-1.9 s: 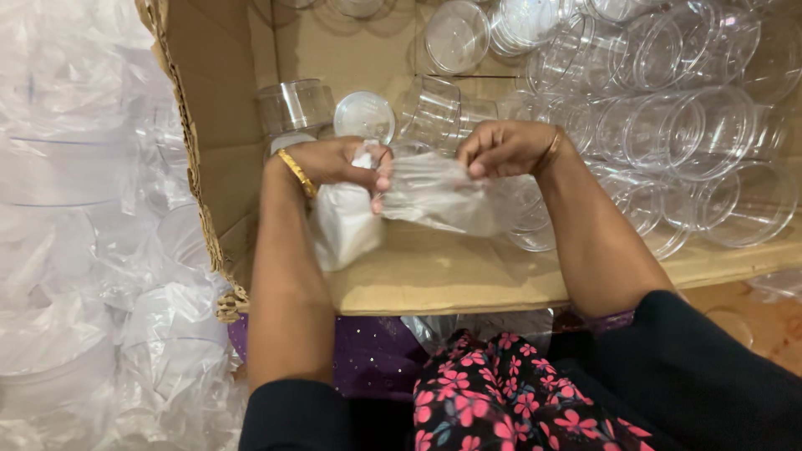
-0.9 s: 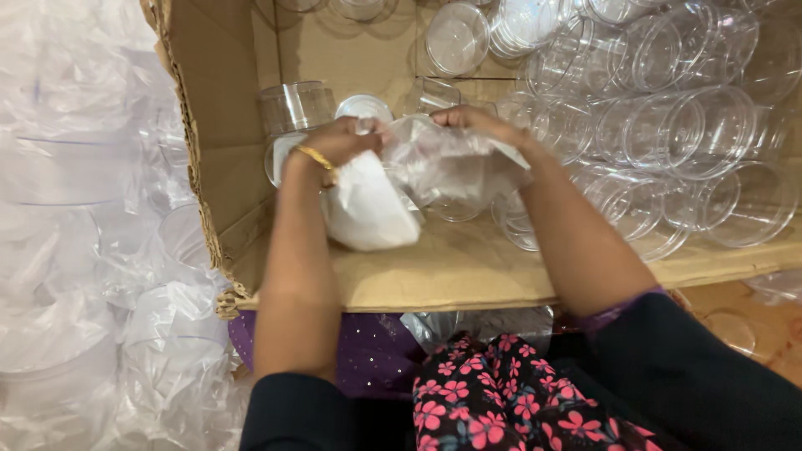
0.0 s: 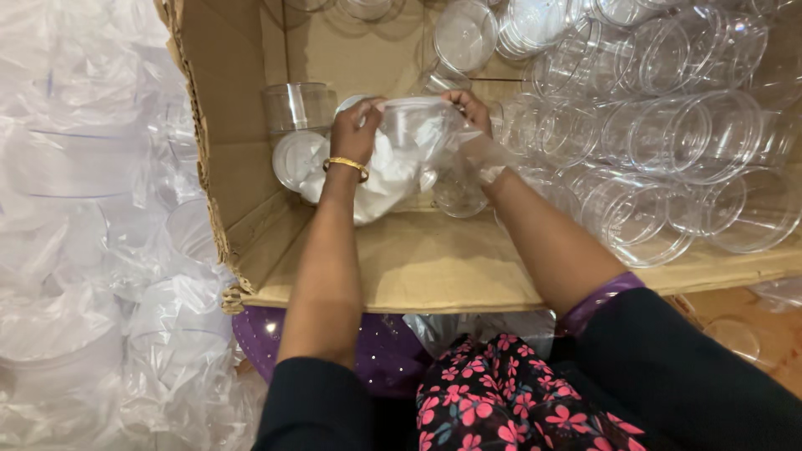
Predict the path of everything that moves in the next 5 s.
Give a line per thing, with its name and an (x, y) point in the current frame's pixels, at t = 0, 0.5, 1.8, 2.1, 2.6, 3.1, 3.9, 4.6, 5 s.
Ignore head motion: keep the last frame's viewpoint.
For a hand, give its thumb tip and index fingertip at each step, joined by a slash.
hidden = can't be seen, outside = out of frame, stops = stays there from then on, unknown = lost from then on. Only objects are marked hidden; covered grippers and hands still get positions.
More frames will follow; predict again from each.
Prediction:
bunch of white plastic bags: (373, 185) (372, 208) (388, 166) (388, 195) (426, 139) (376, 157) (398, 158) (364, 179) (407, 174)
thin clear plastic bag: (432, 140) (432, 153) hidden (120, 91) hidden hidden hidden hidden hidden
clear round plastic container: (414, 135) (410, 143) hidden (126, 85) hidden hidden hidden hidden hidden
left hand: (381, 107)/(387, 96) (367, 114)/(359, 131) (350, 64)/(370, 75) (373, 71)/(394, 80) (424, 73)/(419, 74) (364, 57)/(370, 75) (394, 91)/(390, 90) (375, 111)/(375, 124) (414, 105)/(417, 103)
right hand: (437, 97)/(436, 91) (421, 133)/(421, 117) (280, 32)/outside (229, 132)/(191, 27) (93, 93)/outside (243, 15)/outside (438, 100)/(433, 100) (454, 201)/(460, 170) (436, 132)/(434, 126)

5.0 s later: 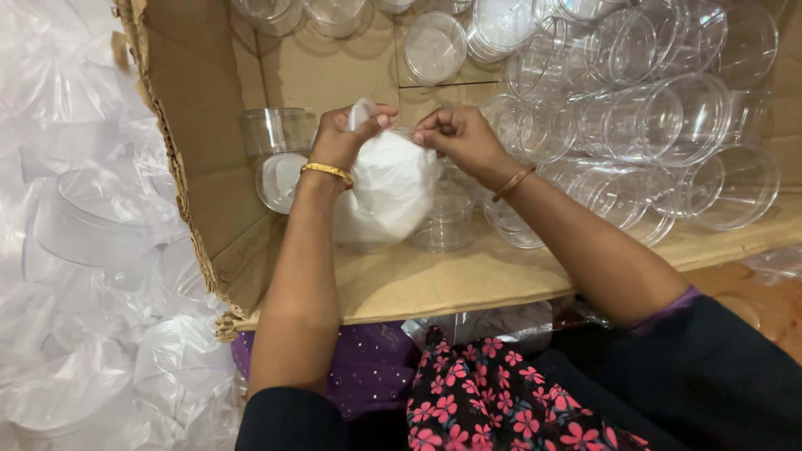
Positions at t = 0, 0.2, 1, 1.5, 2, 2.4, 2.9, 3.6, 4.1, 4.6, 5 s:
bunch of white plastic bags: (388, 185) (405, 181) (505, 190) (531, 202) (488, 189) (481, 182) (470, 172) (497, 187) (506, 222) (467, 198) (499, 209)
thin clear plastic bag: hidden hidden (650, 145) (672, 142) (660, 203) (270, 180) hidden hidden hidden hidden hidden
clear round plastic container: hidden hidden hidden hidden (646, 194) (267, 190) hidden hidden hidden hidden hidden
thin clear plastic bag: hidden hidden hidden hidden hidden hidden hidden hidden (581, 181) (591, 202) (563, 166)
left hand: (388, 118)/(392, 115) (393, 112)/(401, 123) (597, 105)/(576, 100) (620, 98)/(619, 105) (598, 142)/(583, 129) (424, 96)/(430, 76) (443, 89)/(465, 95) (498, 101)/(486, 127) (526, 117)/(514, 146) (551, 163)/(539, 137) (532, 117)/(543, 113)
right hand: (413, 142)/(411, 136) (423, 122)/(420, 118) (765, 108)/(772, 111) (740, 111)/(733, 101) (690, 154)/(656, 144) (224, 59)/(278, 95) (457, 131)/(447, 97) (534, 122)/(525, 118) (714, 179)/(697, 196) (678, 171)/(677, 164) (623, 119)/(618, 118)

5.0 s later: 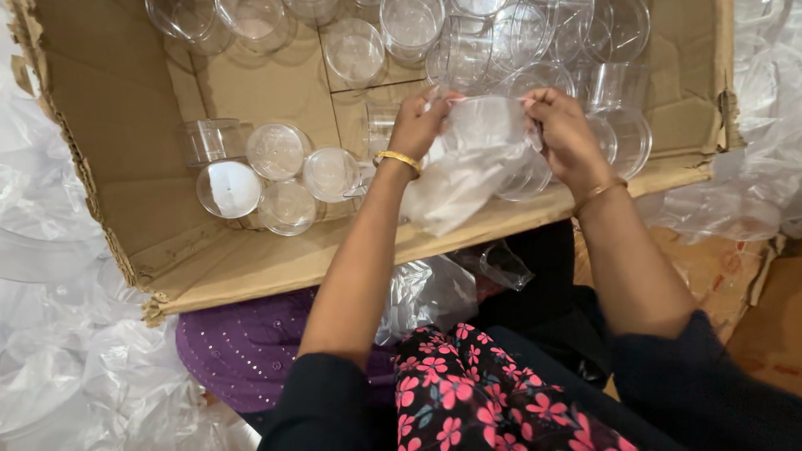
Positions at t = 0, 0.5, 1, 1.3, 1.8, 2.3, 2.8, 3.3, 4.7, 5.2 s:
bunch of white plastic bags: (432, 194) (428, 201) (395, 185) (385, 174) (367, 153) (365, 157) (368, 162) (374, 195) (359, 201) (338, 199)
thin clear plastic bag: (482, 148) (480, 134) (306, 179) outside hidden hidden hidden hidden hidden hidden
clear round plastic container: (484, 125) (484, 124) (306, 182) outside hidden hidden hidden hidden hidden hidden
thin clear plastic bag: hidden hidden hidden hidden hidden hidden hidden (407, 138) (384, 141) (393, 175)
left hand: (448, 105)/(459, 102) (430, 122)/(424, 131) (339, 90)/(347, 86) (320, 90)/(346, 99) (344, 111)/(351, 95) (342, 98)/(336, 100) (350, 104)/(340, 109) (341, 105)/(349, 115) (343, 129)/(342, 146) (330, 105)/(333, 108)
right hand: (527, 99)/(523, 99) (501, 116)/(499, 101) (276, 98)/(286, 117) (24, 78)/(3, 59) (373, 119)/(372, 117) (372, 118)/(373, 115) (382, 92)/(385, 91) (485, 73)/(482, 88) (384, 117)/(382, 117) (389, 78)/(381, 90)

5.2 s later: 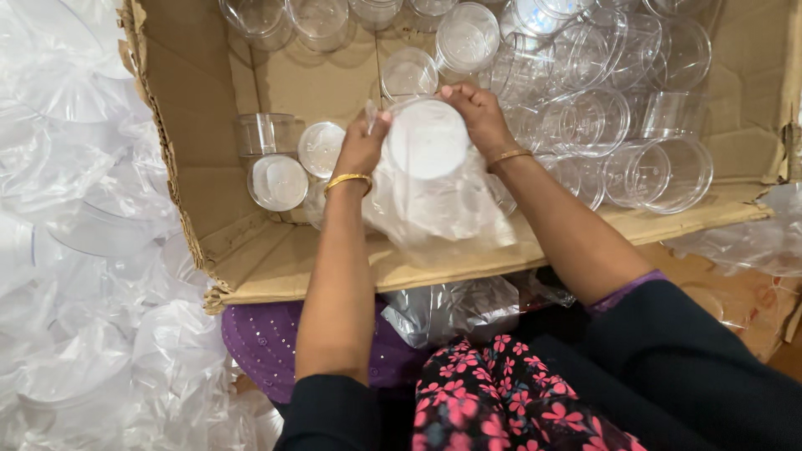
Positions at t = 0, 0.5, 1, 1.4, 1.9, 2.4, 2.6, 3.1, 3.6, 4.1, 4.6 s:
bunch of white plastic bags: (382, 200) (360, 186) (373, 171) (386, 167) (382, 171) (410, 170) (416, 144) (465, 51) (478, 81) (455, 88) (450, 99)
thin clear plastic bag: (439, 182) (389, 178) hidden hidden hidden hidden hidden hidden hidden hidden hidden
clear round plastic container: (427, 140) (385, 172) hidden hidden hidden hidden hidden hidden hidden hidden hidden
thin clear plastic bag: hidden hidden hidden hidden hidden (432, 101) (488, 91) (611, 13) (575, 20) (522, 49) outside
clear round plastic container: hidden hidden hidden hidden hidden hidden hidden hidden outside (519, 55) outside
left hand: (387, 108)/(386, 112) (346, 87)/(358, 97) (326, 94)/(354, 108) (366, 112)/(367, 110) (369, 107)/(371, 112) (368, 76)/(378, 84) (436, 72)/(425, 83) outside outside outside (385, 59)/(391, 66)
right hand: (448, 87)/(436, 98) (355, 120)/(381, 143) (308, 7)/(294, 19) (393, 117)/(392, 117) (398, 110)/(396, 109) (507, 35)/(495, 53) (574, 40)/(562, 48) outside outside outside outside

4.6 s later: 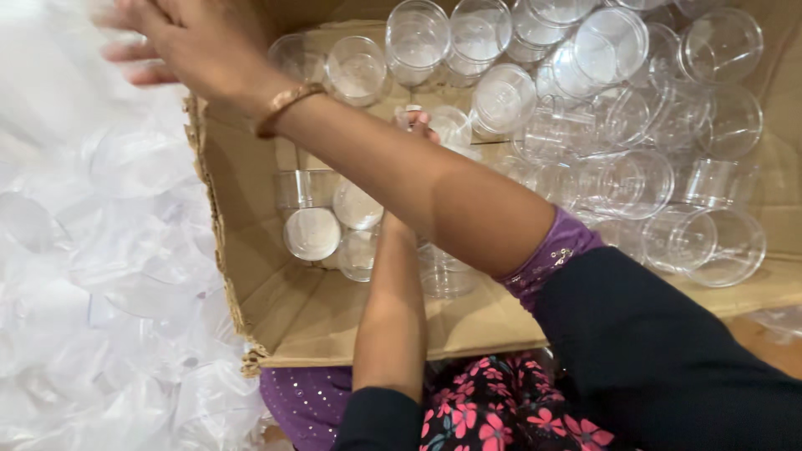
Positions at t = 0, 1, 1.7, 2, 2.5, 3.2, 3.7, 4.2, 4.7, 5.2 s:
bunch of white plastic bags: (485, 160) (476, 180) (500, 212) (505, 173) (525, 197) (501, 246) (433, 218) (355, 239) (388, 214) (409, 219)
thin clear plastic bag: hidden hidden (571, 164) (653, 146) (636, 181) (632, 164) (485, 205) hidden hidden hidden
clear round plastic container: hidden hidden hidden hidden (665, 132) (600, 168) (487, 232) hidden hidden hidden
left hand: (421, 119)/(426, 124) (477, 129)/(475, 127) (520, 141)/(508, 154) (626, 96)/(614, 77) (627, 124)/(633, 101) (546, 145)/(532, 139) (443, 122)/(442, 121) (355, 153)/(360, 157) (349, 127)/(375, 151) (398, 155)/(400, 144)
right hand: (124, 1)/(114, 11) (501, 129)/(502, 125) (705, 138)/(693, 146) (729, 108)/(727, 106) (709, 123)/(707, 122) (620, 162)/(633, 132) (477, 142)/(464, 153) unknown

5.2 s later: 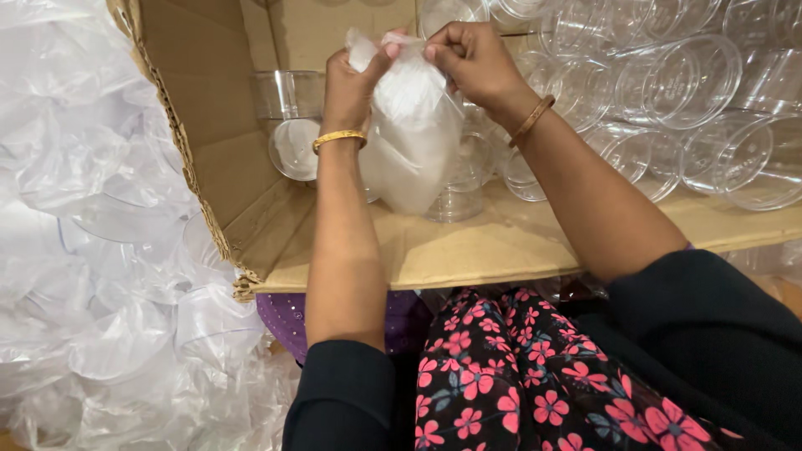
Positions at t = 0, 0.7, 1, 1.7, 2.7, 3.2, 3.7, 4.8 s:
bunch of white plastic bags: (411, 132) (401, 149) (394, 156) (371, 173) (379, 175) (384, 172) (383, 163) (337, 152)
thin clear plastic bag: hidden (405, 81) (424, 81) (450, 120) (449, 116) (473, 117) (523, 61) hidden
clear round plastic container: hidden hidden hidden hidden (456, 110) (460, 105) (470, 75) hidden
left hand: (398, 47)/(400, 33) (348, 30)/(368, 39) (368, 53)/(370, 68) (421, 102)/(426, 94) (422, 86)/(426, 74) (433, 99)/(422, 116) (423, 53)/(421, 49) (280, 70)/(295, 74)
right hand: (425, 51)/(428, 59) (450, 25)/(460, 51) (508, 13)/(501, 22) (500, 78)/(478, 51) (475, 79)/(472, 64) (478, 87)/(474, 81) (512, 39)/(485, 40) outside

